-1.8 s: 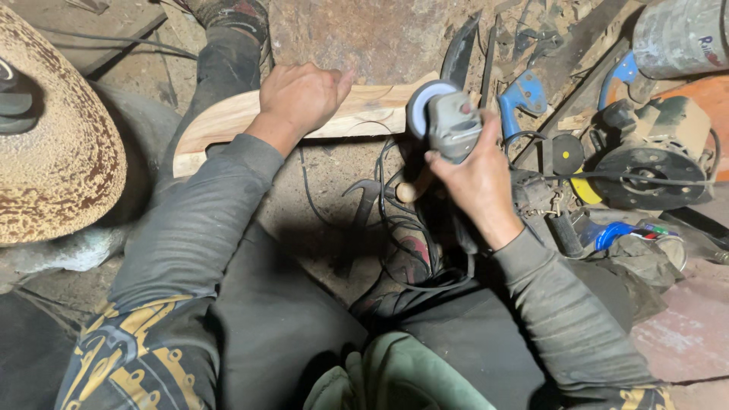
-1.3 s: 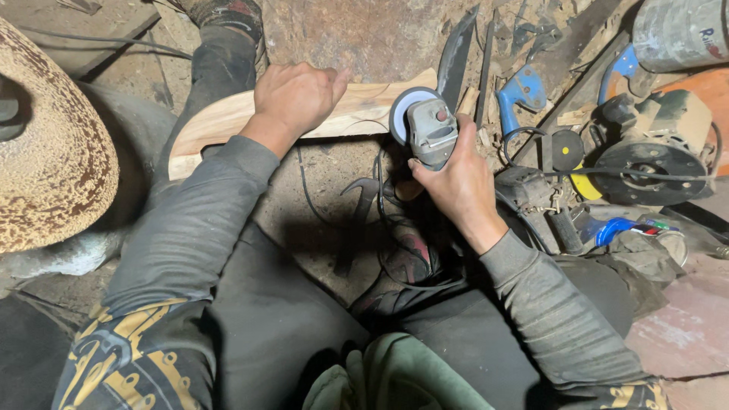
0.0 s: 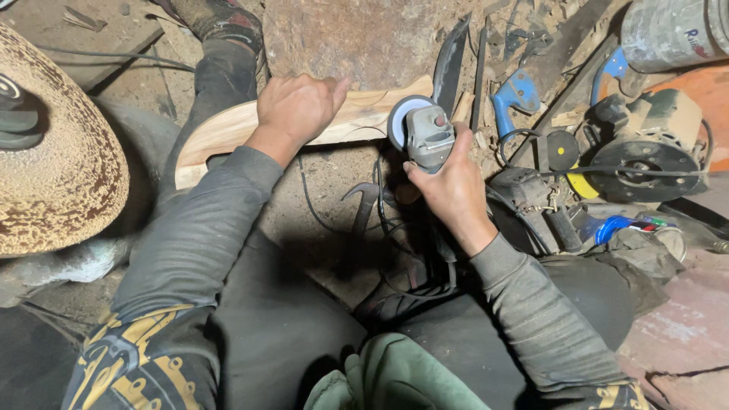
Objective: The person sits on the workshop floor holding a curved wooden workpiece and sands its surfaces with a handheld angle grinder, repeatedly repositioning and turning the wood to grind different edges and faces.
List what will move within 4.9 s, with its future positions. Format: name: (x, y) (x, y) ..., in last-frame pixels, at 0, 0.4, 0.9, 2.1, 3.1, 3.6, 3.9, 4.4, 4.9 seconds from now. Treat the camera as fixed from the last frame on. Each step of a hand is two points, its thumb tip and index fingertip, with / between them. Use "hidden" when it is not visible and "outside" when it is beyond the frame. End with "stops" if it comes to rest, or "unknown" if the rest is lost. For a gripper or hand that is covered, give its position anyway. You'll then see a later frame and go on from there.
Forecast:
curved wooden workpiece: (339, 118) (339, 119) (348, 108) (331, 109) (332, 109) (334, 111) (334, 111) (353, 103) (349, 140)
gray handheld angle grinder: (429, 140) (443, 126) (475, 115) (435, 140) (431, 129) (430, 123) (436, 117) (488, 104) (462, 141)
left hand: (345, 82)/(326, 103) (347, 83)/(329, 101) (361, 64)/(341, 89) (343, 66)/(325, 84) (344, 67)/(325, 89) (343, 70)/(331, 87) (344, 68)/(333, 87) (365, 55)/(346, 76) (350, 104)/(341, 119)
right hand: (408, 165)/(454, 122) (418, 145)/(472, 107) (447, 133)/(509, 100) (417, 167)/(463, 118) (416, 158)/(461, 105) (414, 152)/(459, 101) (416, 142)/(466, 98) (457, 124)/(522, 84) (443, 167)/(492, 118)

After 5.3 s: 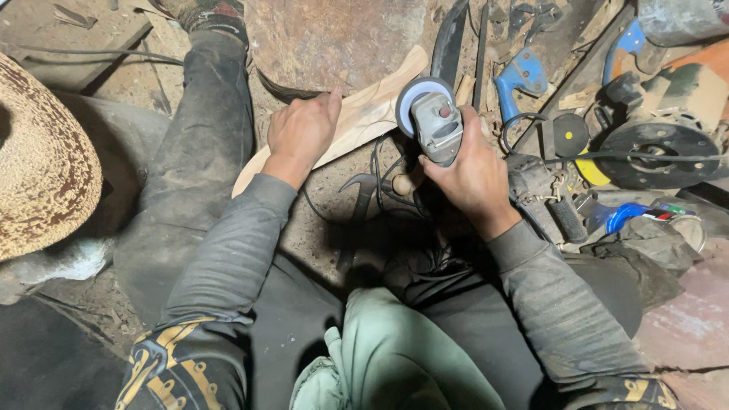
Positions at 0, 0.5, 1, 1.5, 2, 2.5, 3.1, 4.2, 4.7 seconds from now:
gray handheld angle grinder: (437, 129) (436, 119) (441, 105) (456, 90) (433, 116) (451, 97) (433, 125) (441, 92) (430, 115)
left hand: (338, 93)/(331, 109) (341, 97)/(330, 117) (343, 100)/(329, 121) (341, 103)/(329, 122) (340, 103)/(329, 123) (338, 100)/(330, 120) (338, 100)/(328, 119) (341, 109)/(329, 127) (341, 109)/(329, 128)
right hand: (425, 160)/(465, 104) (423, 152)/(463, 95) (423, 136)/(473, 80) (431, 119)/(487, 65) (417, 148)/(462, 91) (429, 126)/(482, 71) (419, 158)/(460, 101) (419, 121)/(473, 74) (413, 147)/(462, 93)

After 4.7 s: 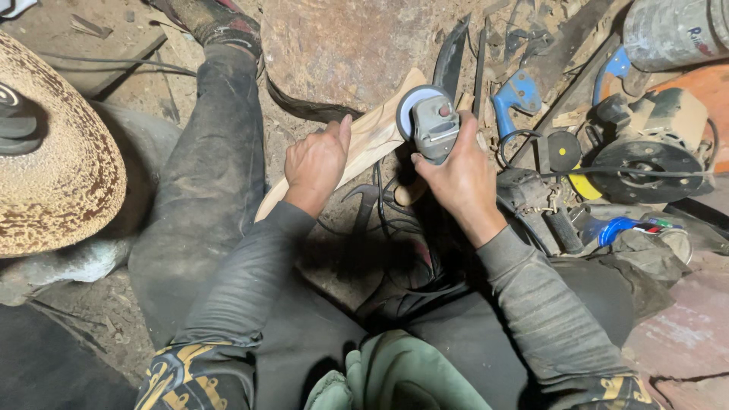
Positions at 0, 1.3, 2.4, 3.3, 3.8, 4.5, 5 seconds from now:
gray handheld angle grinder: (434, 130) (444, 111) (435, 127) (450, 107) (433, 127) (444, 107) (432, 132)
right hand: (417, 159)/(464, 110) (424, 136)/(474, 96) (415, 153)/(465, 109) (426, 129)/(477, 89) (413, 153)/(463, 109) (422, 131)/(475, 93) (414, 159)/(461, 115)

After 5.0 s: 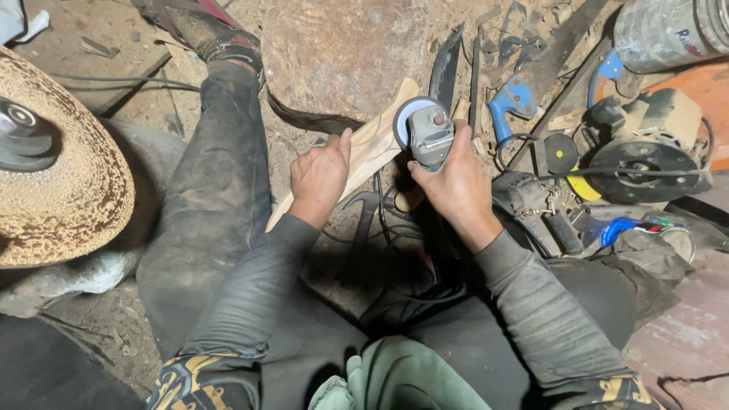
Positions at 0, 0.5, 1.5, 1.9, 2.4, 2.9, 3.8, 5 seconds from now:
gray handheld angle grinder: (429, 139) (437, 123) (436, 126) (446, 116) (432, 145) (433, 128) (428, 139) (431, 126)
right hand: (412, 165)/(457, 121) (416, 151)/(466, 109) (416, 153)/(464, 111) (423, 139)/(475, 100) (415, 173)/(460, 126) (415, 157)/(461, 111) (410, 166)/(455, 123) (415, 154)/(462, 112)

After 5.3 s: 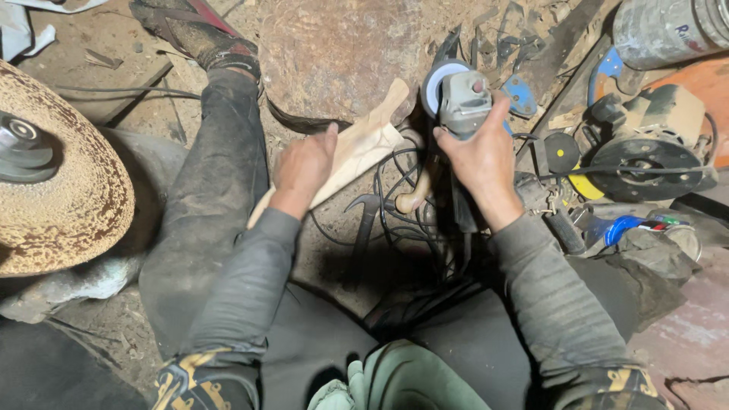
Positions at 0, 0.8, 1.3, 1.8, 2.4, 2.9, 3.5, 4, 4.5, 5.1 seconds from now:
curved wooden workpiece: (339, 162) (357, 167) (337, 181) (334, 176) (335, 176) (339, 179) stops
gray handheld angle grinder: (464, 108) (470, 115) (431, 128) (414, 137) (407, 131) (408, 119) (414, 105) (408, 130) (408, 115) (424, 93)
left hand: (333, 125)/(330, 145) (363, 158)/(345, 157) (351, 162)/(334, 156) (351, 161)/(333, 151) (355, 163)/(332, 151) (358, 165)/(334, 152) (361, 167)/(335, 155) stops
right hand: (437, 131)/(489, 92) (440, 132)/(499, 100) (416, 157)/(459, 108) (407, 169)/(440, 112) (402, 164)/(432, 107) (399, 152)/(436, 95) (400, 137)/(444, 83) (397, 162)/(435, 107) (395, 146)/(437, 91) (404, 121)/(452, 70)

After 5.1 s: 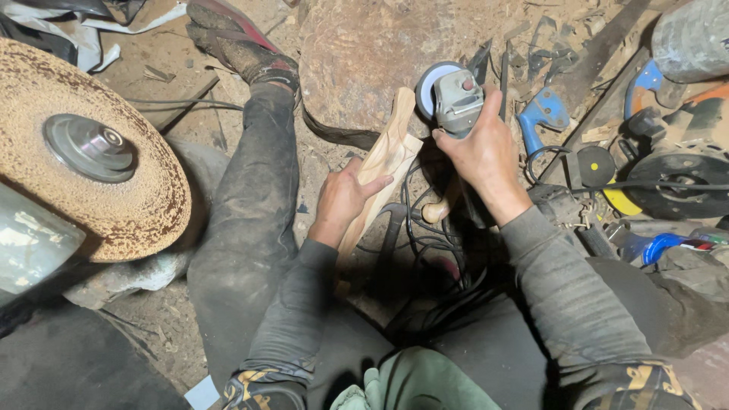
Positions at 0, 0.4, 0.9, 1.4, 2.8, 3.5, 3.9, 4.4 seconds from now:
curved wooden workpiece: (372, 191) (371, 193) (372, 192) (372, 194) (370, 197) (370, 197) (382, 187) (388, 180)
gray handheld angle grinder: (457, 106) (443, 119) (435, 139) (436, 127) (445, 122) (441, 123) (505, 99) (495, 120)
left hand: (391, 178)/(366, 170) (391, 179)/(365, 173) (391, 179)/(363, 176) (392, 179)/(365, 175) (390, 182)/(365, 180) (391, 183)/(366, 178) (382, 173)/(383, 147) (392, 169)/(387, 145)
right hand: (436, 133)/(485, 84) (427, 149)/(474, 97) (423, 171)/(463, 119) (423, 158)/(464, 108) (430, 150)/(474, 103) (427, 151)/(469, 105) (474, 117)/(539, 83) (465, 141)/(528, 103)

